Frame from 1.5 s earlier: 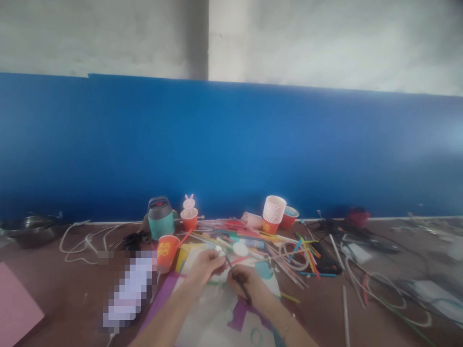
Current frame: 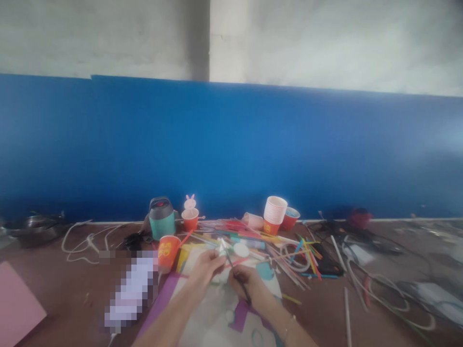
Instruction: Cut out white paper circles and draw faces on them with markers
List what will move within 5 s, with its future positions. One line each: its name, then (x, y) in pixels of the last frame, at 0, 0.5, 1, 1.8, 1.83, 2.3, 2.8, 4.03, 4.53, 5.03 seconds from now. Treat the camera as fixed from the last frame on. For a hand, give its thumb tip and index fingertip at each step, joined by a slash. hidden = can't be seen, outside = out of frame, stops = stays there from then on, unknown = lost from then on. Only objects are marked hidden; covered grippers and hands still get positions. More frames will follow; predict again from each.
small white paper cutout: (222, 250) (222, 250) (223, 250) (224, 250) (224, 250) (224, 251) (224, 252) (217, 257) (219, 254) (220, 253)
left hand: (227, 258)/(222, 267) (226, 257)/(221, 266) (225, 259)/(219, 267) (226, 261)/(218, 267) (226, 261)/(218, 267) (227, 258)/(223, 266) (227, 260)/(221, 268) (224, 266)/(217, 270) (224, 260)/(219, 266) (226, 260)/(220, 266)

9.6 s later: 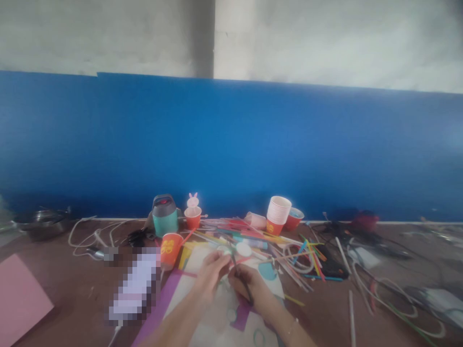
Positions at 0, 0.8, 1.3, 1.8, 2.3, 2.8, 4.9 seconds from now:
right hand: (225, 278)/(231, 282) (225, 278)/(230, 282) (224, 280)/(230, 283) (224, 279)/(229, 282) (225, 278)/(230, 283) (224, 277)/(231, 282) (234, 270)/(238, 284)

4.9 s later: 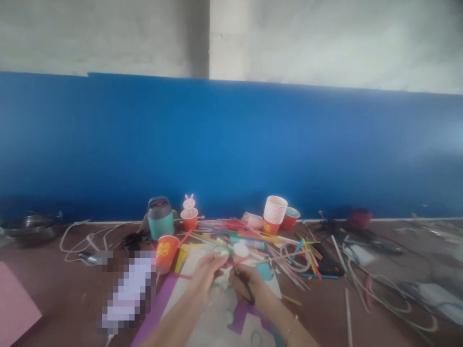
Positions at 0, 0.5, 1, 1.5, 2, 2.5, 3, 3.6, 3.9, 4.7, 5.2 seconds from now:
black-handled scissors: (237, 274) (238, 274) (238, 276) (237, 278) (236, 282) (235, 286) (235, 290) (239, 267) (242, 270) (237, 276) (236, 278)
small white paper cutout: (221, 252) (221, 252) (220, 253) (219, 254) (218, 257) (216, 262) (213, 270) (218, 255) (225, 263) (227, 259) (226, 259)
left hand: (228, 255)/(222, 265) (227, 256)/(220, 265) (226, 257)/(217, 264) (223, 261)/(216, 265) (220, 266)/(213, 268) (217, 270)/(214, 271) (214, 278)/(210, 272) (220, 257)/(214, 263) (229, 276)/(220, 272) (231, 260)/(222, 267) (231, 261)/(222, 266)
right hand: (230, 272)/(235, 286) (226, 278)/(234, 286) (227, 282)/(234, 288) (229, 286)/(235, 293) (230, 292)/(234, 295) (233, 298)/(234, 300) (236, 303)/(239, 308) (241, 276)/(241, 270) (228, 270)/(232, 270) (226, 284)/(229, 283) (225, 285)/(230, 285)

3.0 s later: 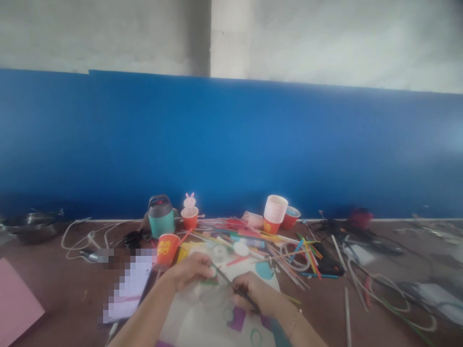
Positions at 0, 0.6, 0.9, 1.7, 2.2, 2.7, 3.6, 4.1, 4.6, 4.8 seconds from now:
black-handled scissors: (235, 288) (239, 266) (242, 269) (237, 275) stops
small white paper cutout: (213, 268) (218, 254) (225, 262) (227, 258) (226, 257) (226, 256) stops
left hand: (214, 276)/(210, 271) (220, 255)/(214, 262) (229, 274)/(221, 271) (231, 259)/(222, 266) stops
right hand: (236, 301)/(239, 306) (241, 275)/(241, 268) (228, 269)/(232, 268) (226, 282)/(229, 281) (225, 284)/(230, 283) (225, 282)/(230, 284) (225, 278)/(232, 285) (227, 277)/(232, 286) (227, 284)/(231, 287) (226, 283)/(231, 286)

